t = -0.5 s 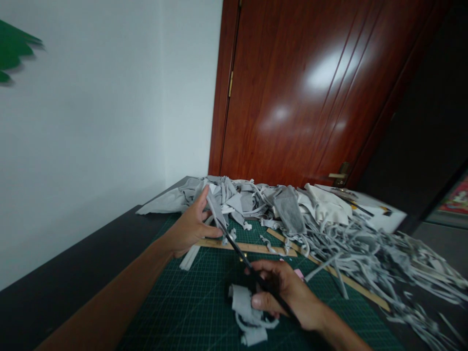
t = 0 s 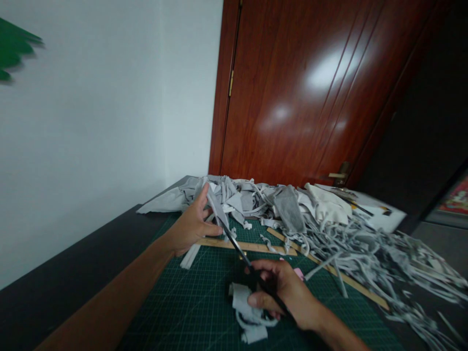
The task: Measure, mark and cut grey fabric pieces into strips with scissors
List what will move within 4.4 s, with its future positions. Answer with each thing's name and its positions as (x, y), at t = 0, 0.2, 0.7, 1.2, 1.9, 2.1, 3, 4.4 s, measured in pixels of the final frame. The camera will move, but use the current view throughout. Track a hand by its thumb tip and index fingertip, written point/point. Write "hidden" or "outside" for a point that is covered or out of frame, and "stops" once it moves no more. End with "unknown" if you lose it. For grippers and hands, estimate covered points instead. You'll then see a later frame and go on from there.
grey fabric piece: (217, 209) (219, 209) (223, 212) (224, 214) (226, 216) (226, 217) (229, 219) (244, 245)
left hand: (228, 233)/(209, 180) (231, 231)/(207, 179) (236, 234)/(214, 184) (235, 235)/(214, 187) (240, 244)/(216, 186) (239, 245)/(217, 186) (237, 245)/(214, 190) (253, 247)/(246, 248)
right hand: (245, 314)/(244, 279) (246, 304)/(244, 279) (251, 298)/(242, 279) (254, 296)/(243, 282) (254, 290)/(243, 284) (257, 288)/(244, 284) (260, 278)/(239, 287) unknown

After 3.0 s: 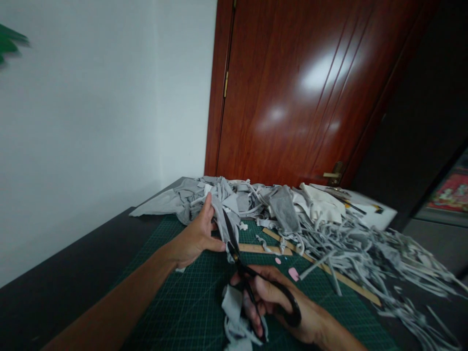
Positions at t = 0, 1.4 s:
grey fabric piece: (223, 220) (238, 247)
left hand: (231, 247)/(209, 192) (247, 249)/(240, 250)

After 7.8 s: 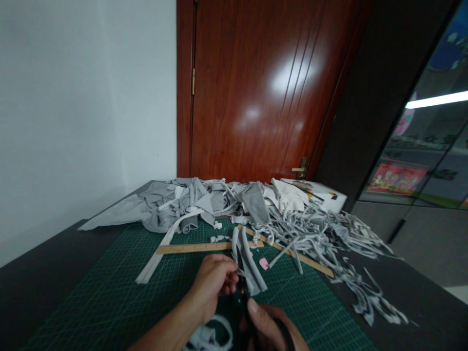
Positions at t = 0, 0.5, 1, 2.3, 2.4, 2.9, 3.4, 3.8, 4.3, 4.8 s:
left hand: (237, 267)/(237, 269) (237, 270)/(236, 273) (233, 271)/(236, 257) (233, 268)/(234, 267) (233, 267)/(233, 267) (236, 267)/(235, 267) (232, 268)/(233, 269) (229, 270)/(231, 259) (240, 258)/(228, 251) (231, 266)/(235, 241)

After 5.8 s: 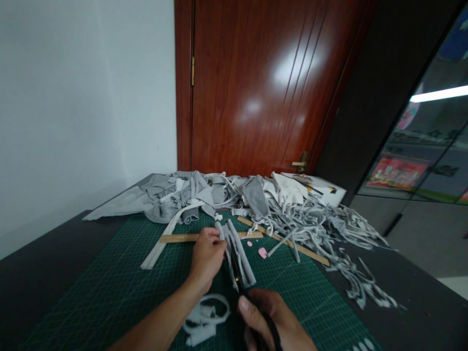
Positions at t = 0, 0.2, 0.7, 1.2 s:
right hand: (241, 296)/(237, 321) (242, 299)/(235, 317) (242, 288)/(233, 313) (235, 287)/(230, 312)

